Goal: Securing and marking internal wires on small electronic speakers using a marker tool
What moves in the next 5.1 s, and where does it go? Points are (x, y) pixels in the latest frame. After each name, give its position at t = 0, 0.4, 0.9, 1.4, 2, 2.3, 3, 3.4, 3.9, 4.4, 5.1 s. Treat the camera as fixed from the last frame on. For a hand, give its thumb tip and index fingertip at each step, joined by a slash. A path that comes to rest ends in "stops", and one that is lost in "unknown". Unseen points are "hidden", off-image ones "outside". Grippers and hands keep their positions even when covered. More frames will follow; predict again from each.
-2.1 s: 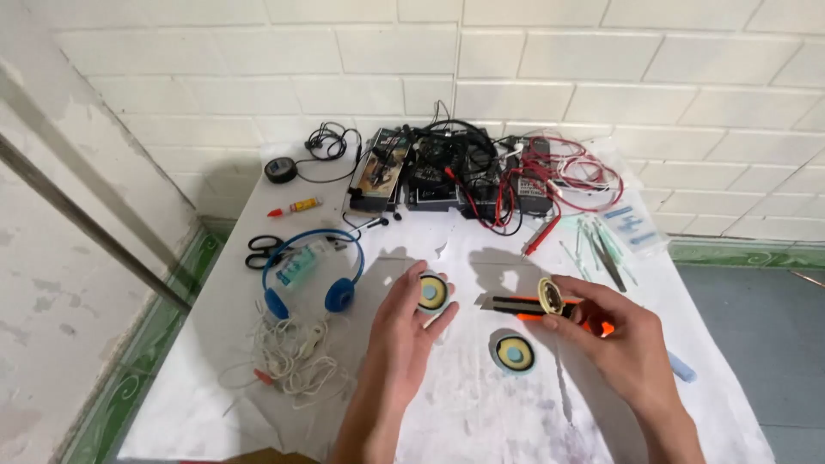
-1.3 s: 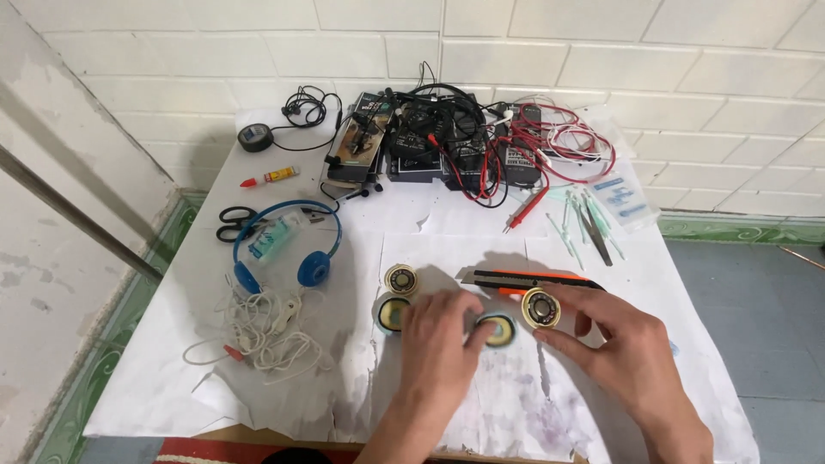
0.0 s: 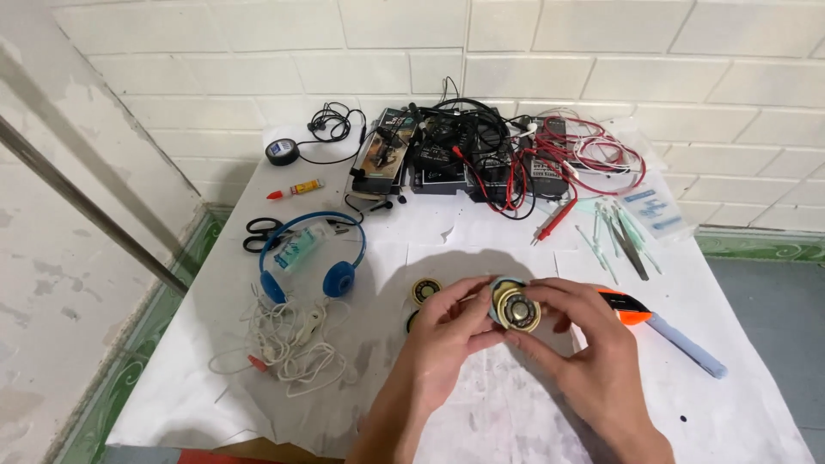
small gold-rimmed speaker driver: (518, 311) (524, 310) (522, 310) (535, 312) (539, 311) (546, 310) (544, 317) (551, 325) (546, 332) (569, 319) (546, 314)
light blue round speaker cover: (508, 296) (514, 296) (516, 297) (532, 299) (541, 301) (544, 303) (544, 311) (552, 323) (547, 330) (569, 318) (547, 315)
left hand: (485, 296)/(498, 279) (505, 315)/(516, 281) (502, 312)/(512, 279) (518, 329)/(517, 278) (522, 328)/(530, 277) (526, 325)/(526, 281) (519, 327)/(493, 277) (521, 327)/(497, 281) (519, 347)/(434, 237) (517, 349)/(498, 278) (523, 331)/(519, 329)
right hand: (511, 344)/(524, 295) (516, 343)/(525, 291) (528, 345)/(529, 290) (524, 348)/(557, 301) (528, 344)/(560, 309) (528, 346)/(576, 292) (557, 322)/(555, 289) (551, 331)/(540, 300) (539, 342)/(531, 302) (565, 327)/(572, 289) (548, 332)/(542, 293)

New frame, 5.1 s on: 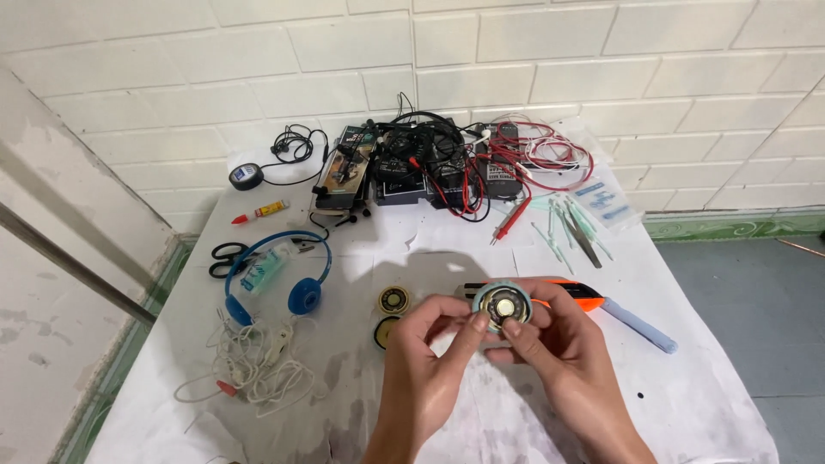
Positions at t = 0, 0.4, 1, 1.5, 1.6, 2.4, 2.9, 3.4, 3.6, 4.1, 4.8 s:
small gold-rimmed speaker driver: (504, 308) (512, 306) (529, 354) (507, 346) (504, 341) (526, 312) (518, 332) (492, 328) (514, 312) (523, 310) (478, 351)
light blue round speaker cover: (501, 308) (511, 306) (521, 354) (504, 342) (502, 339) (522, 312) (513, 331) (494, 324) (517, 311) (522, 310) (475, 353)
left hand: (482, 326)/(479, 325) (498, 332)/(492, 322) (502, 361)/(502, 365) (477, 356)/(454, 278) (470, 351)/(439, 268) (514, 340)/(502, 323) (492, 350)/(491, 345) (465, 338)/(416, 270) (475, 340)/(446, 287) (504, 354)/(503, 299) (511, 401)/(494, 292)
right hand: (508, 325)/(502, 290) (516, 320)/(500, 318) (530, 344)/(511, 330) (509, 350)/(498, 314) (504, 346)/(497, 310) (537, 311)/(525, 303) (536, 319)/(517, 327) (498, 344)/(506, 325) (517, 328)/(529, 306) (533, 319)/(536, 306) (505, 344)/(489, 320)

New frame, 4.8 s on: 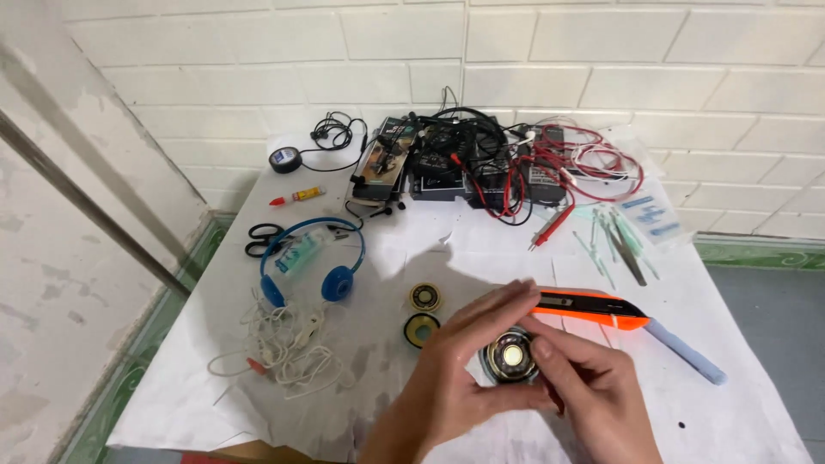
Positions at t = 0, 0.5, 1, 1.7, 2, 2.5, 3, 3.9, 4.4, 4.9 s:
small gold-rimmed speaker driver: (512, 356) (492, 384) (480, 354) (479, 365) hidden hidden hidden hidden hidden hidden
light blue round speaker cover: (509, 357) (490, 393) (480, 357) (481, 365) (500, 336) (468, 341) (477, 328) (462, 333) (450, 334) (458, 340)
light blue pen-shaped tool: (683, 351) (683, 351) (683, 351) (683, 351) (683, 351) (665, 347) (520, 356) (515, 357) (512, 353) (510, 350)
left hand: (549, 410)/(538, 297) (548, 388)/(522, 340) (447, 312)/(486, 321) (461, 320)/(457, 350) (479, 319)/(483, 305) (426, 305)/(482, 310) (429, 303)/(482, 291) (423, 313)/(463, 300) (410, 314)/(451, 300) (418, 311)/(455, 307)
right hand: (538, 352)/(521, 326) (512, 372)/(502, 363) (487, 402)/(498, 318) (490, 403)/(485, 355) (509, 373)/(512, 342) (646, 368)/(672, 339) (539, 378)/(536, 359) (524, 379)/(522, 345) stops

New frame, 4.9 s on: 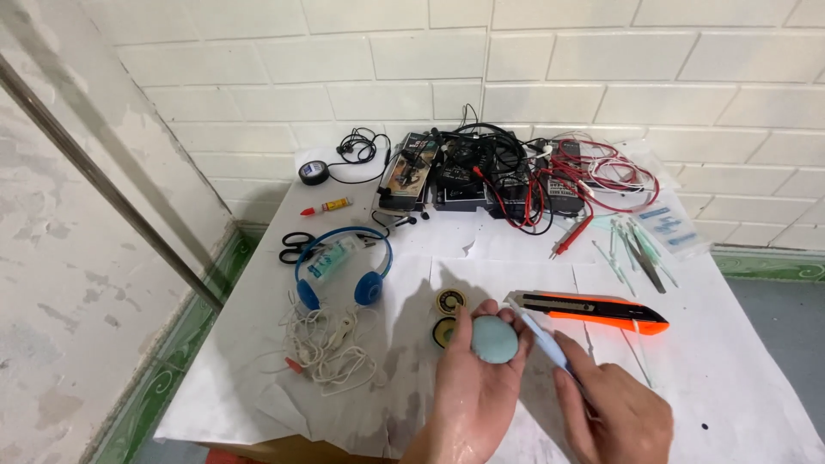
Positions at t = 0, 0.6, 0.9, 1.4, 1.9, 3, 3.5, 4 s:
small gold-rimmed speaker driver: hidden hidden hidden hidden (546, 341) hidden (557, 358) hidden
light blue round speaker cover: (494, 339) (473, 342) (487, 346) (519, 345) (545, 343) (550, 368) (549, 358) (561, 363)
light blue pen-shaped tool: (550, 347) (551, 364) (542, 365) (582, 344) (604, 350) (630, 383) (652, 374) (640, 373)
left hand: (454, 311)/(490, 308) (429, 304)/(462, 316) (447, 310)/(472, 318) (503, 315)/(522, 308) (522, 314)/(571, 343) (553, 407)/(578, 354) (569, 368)/(573, 365) (588, 406)/(586, 343)
right hand: (561, 374)/(560, 342) (569, 394)/(571, 359) (551, 389)/(549, 356) (593, 368)/(580, 340) (609, 376)/(601, 341) (633, 404)/(624, 375) (663, 401)/(662, 358) (634, 397)/(631, 365)

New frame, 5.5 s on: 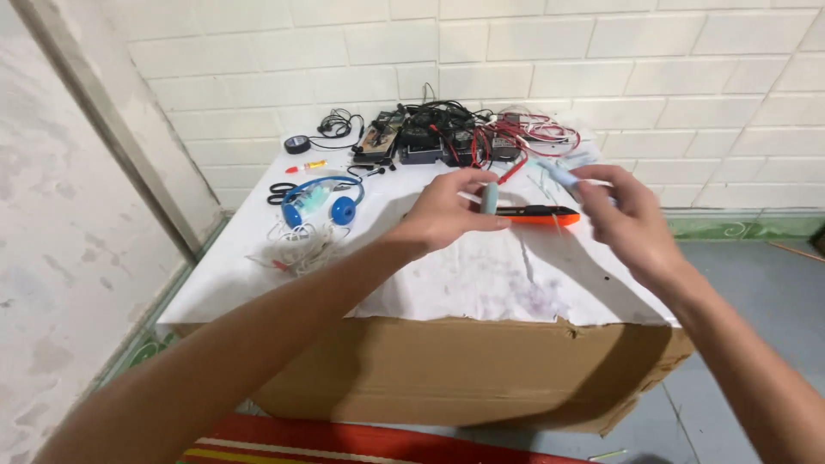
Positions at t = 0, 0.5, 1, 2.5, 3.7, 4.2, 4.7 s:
light blue pen-shaped tool: (567, 179) (538, 174) (514, 185) (521, 197) (532, 193) (524, 203) (522, 200)
left hand: (500, 229)/(497, 182) (501, 234)/(491, 192) (490, 219)/(483, 178) (494, 229)/(487, 199) (495, 229)/(494, 195) stops
right hand: (583, 187)/(570, 178) (546, 164)/(544, 172) (516, 183)/(517, 183) (524, 201)/(521, 191) (526, 195)/(524, 186) (524, 209)/(518, 198) (523, 206)/(518, 195)

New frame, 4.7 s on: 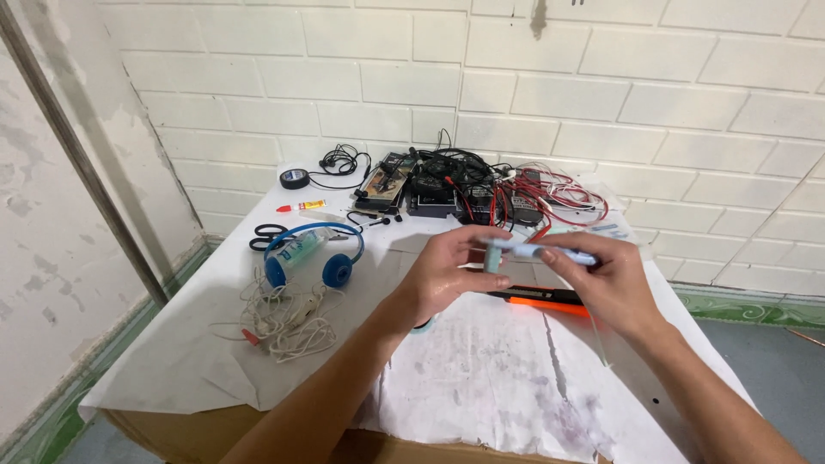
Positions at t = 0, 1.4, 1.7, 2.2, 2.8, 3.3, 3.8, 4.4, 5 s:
small gold-rimmed speaker driver: hidden hidden hidden hidden hidden (501, 234) (463, 202) (485, 342) (467, 227)
light blue round speaker cover: (492, 258) (496, 255) (499, 255) (502, 249) (503, 254) (493, 231) (461, 203) (484, 345) (466, 228)
light blue pen-shaped tool: (543, 251) (547, 258) (551, 247) (556, 252) (563, 246) (538, 245) (542, 222) (567, 216) (582, 214)
left hand: (511, 287)/(508, 238) (513, 288)/(511, 233) (517, 290)/(517, 236) (511, 278)/(512, 233) (512, 292)/(512, 230) (496, 247)/(502, 209) (458, 215)/(455, 186) (482, 376)/(481, 326) (464, 244)/(469, 209)
right hand: (544, 259)/(539, 245) (546, 267)/(543, 251) (551, 252)/(547, 237) (556, 258)/(551, 242) (560, 245)/(554, 236) (545, 254)/(534, 231) (566, 246)/(555, 225) (575, 230)/(573, 217) (593, 227)/(593, 218)

